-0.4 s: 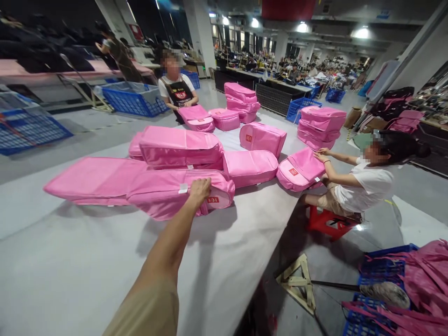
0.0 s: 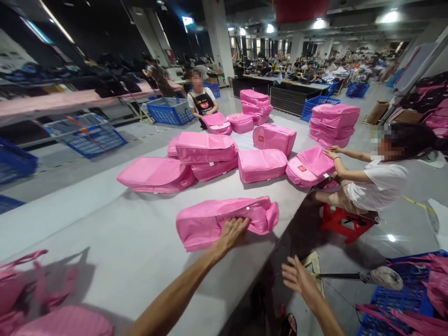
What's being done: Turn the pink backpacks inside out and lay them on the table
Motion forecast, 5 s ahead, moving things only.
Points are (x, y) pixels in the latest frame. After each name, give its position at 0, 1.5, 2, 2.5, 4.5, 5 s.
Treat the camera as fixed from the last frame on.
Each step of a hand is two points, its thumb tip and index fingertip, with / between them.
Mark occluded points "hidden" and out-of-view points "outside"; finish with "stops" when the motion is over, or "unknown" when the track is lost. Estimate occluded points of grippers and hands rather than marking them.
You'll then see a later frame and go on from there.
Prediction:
pink backpack with red label: (225, 221) (239, 253) (244, 295) (262, 277) (378, 255) (377, 282)
left hand: (243, 229)/(248, 226) (202, 282)/(208, 285) (249, 325)/(255, 300) (269, 314)/(279, 305) (378, 234)/(356, 239) (382, 239)/(360, 243)

